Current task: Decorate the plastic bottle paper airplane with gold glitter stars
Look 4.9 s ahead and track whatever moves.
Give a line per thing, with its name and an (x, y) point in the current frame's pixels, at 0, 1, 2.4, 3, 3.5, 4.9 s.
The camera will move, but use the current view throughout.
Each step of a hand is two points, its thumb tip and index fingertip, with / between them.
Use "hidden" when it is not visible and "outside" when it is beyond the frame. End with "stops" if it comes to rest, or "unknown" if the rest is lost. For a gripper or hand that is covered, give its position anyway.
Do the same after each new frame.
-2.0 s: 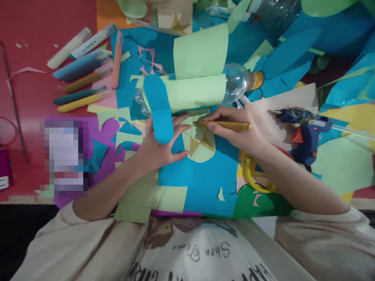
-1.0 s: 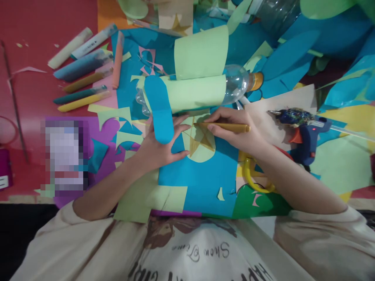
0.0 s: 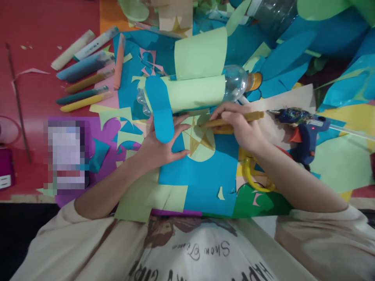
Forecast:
gold marker pen: (233, 119) (222, 125) (221, 130) (222, 129) stops
right hand: (214, 110)/(212, 125) (202, 125)/(206, 126) (203, 129)/(206, 132) (204, 128)/(206, 131) (207, 128)/(210, 131) (208, 127)/(213, 132)

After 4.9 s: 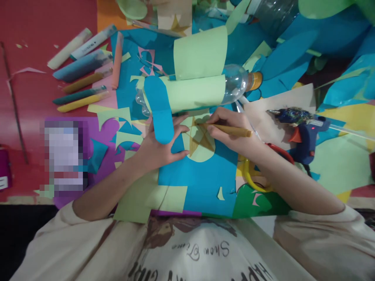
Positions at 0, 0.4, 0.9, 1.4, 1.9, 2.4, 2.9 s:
gold marker pen: (225, 129) (220, 129) (220, 129) (224, 129) (244, 119) (241, 116) (222, 130)
left hand: (187, 150)/(187, 133) (187, 150)/(187, 134) (187, 150)/(186, 134) (186, 150)/(187, 134) (187, 148)/(188, 140) (181, 141)/(180, 135) (185, 148)/(189, 146)
right hand: (207, 127)/(213, 132) (203, 128)/(208, 130) (203, 128)/(207, 130) (207, 127)/(211, 133) (215, 118)/(216, 121) (230, 99)/(219, 120) (200, 132)/(206, 130)

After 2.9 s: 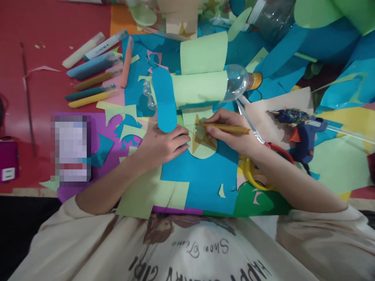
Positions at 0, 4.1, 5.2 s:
gold marker pen: (224, 127) (238, 120) (223, 133)
right hand: (202, 129)/(209, 128) (214, 115)/(219, 124) (204, 134)/(211, 137)

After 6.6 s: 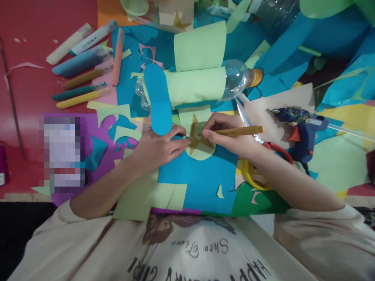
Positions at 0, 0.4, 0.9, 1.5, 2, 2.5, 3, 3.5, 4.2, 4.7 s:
gold marker pen: (231, 132) (221, 125) (216, 123) (218, 122) (217, 121) (232, 110) (221, 123) stops
right hand: (200, 132)/(207, 137) (191, 129)/(209, 136) (195, 132)/(208, 135) (195, 130)/(209, 133) (195, 130)/(210, 133) (202, 104)/(209, 125) (191, 129)/(209, 134) (196, 131)/(213, 133) (197, 131)/(212, 133) (194, 129)/(210, 132)

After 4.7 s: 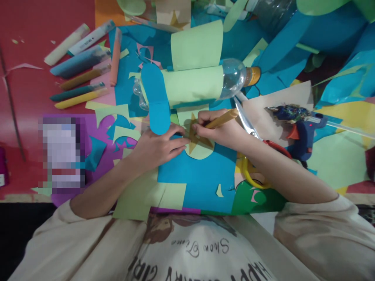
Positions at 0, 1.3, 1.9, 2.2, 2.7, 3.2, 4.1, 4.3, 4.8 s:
gold marker pen: (219, 121) (235, 112) (237, 137) (230, 146) (230, 142) (228, 140) (240, 132) (237, 128) (233, 136)
left hand: (184, 143)/(185, 143) (183, 144)/(187, 142) (194, 155)/(198, 154) (193, 154)/(200, 152) stops
right hand: (192, 128)/(208, 131) (200, 117)/(214, 127) (212, 135)/(215, 134) (206, 142)/(214, 145) (209, 138)/(215, 143) (207, 137)/(213, 144) (216, 123)/(218, 125) (216, 124)/(210, 124) (214, 131)/(219, 139)

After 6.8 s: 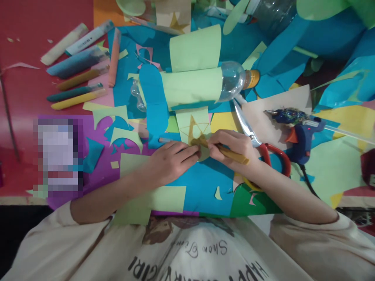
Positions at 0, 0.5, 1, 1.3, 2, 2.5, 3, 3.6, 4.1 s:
gold marker pen: (226, 152) (224, 151) (223, 150) (223, 150) (234, 133) (225, 137) (225, 138) (234, 135) (234, 136)
plastic bottle airplane with paper wings: (193, 86) (193, 86) (193, 86) (193, 86) (195, 95) (193, 91) stops
clear marker cap: (165, 140) (165, 140) (165, 140) (165, 140) hidden hidden hidden (168, 142) (189, 139)
left hand: (193, 157)/(198, 156) (192, 157)/(198, 155) (193, 157)/(199, 156) (193, 157)/(199, 155) (194, 162)/(201, 159) (190, 159)/(197, 145) (190, 159)/(198, 145) (168, 143)/(169, 139) (189, 139)/(191, 136)
right hand: (208, 144)/(211, 153) (207, 144)/(210, 151) (204, 145)/(206, 150) (203, 145)/(206, 149) (212, 128)/(208, 132) (206, 135)/(203, 135) (206, 137)/(205, 139) (221, 133)/(215, 131) (228, 130)/(221, 133)

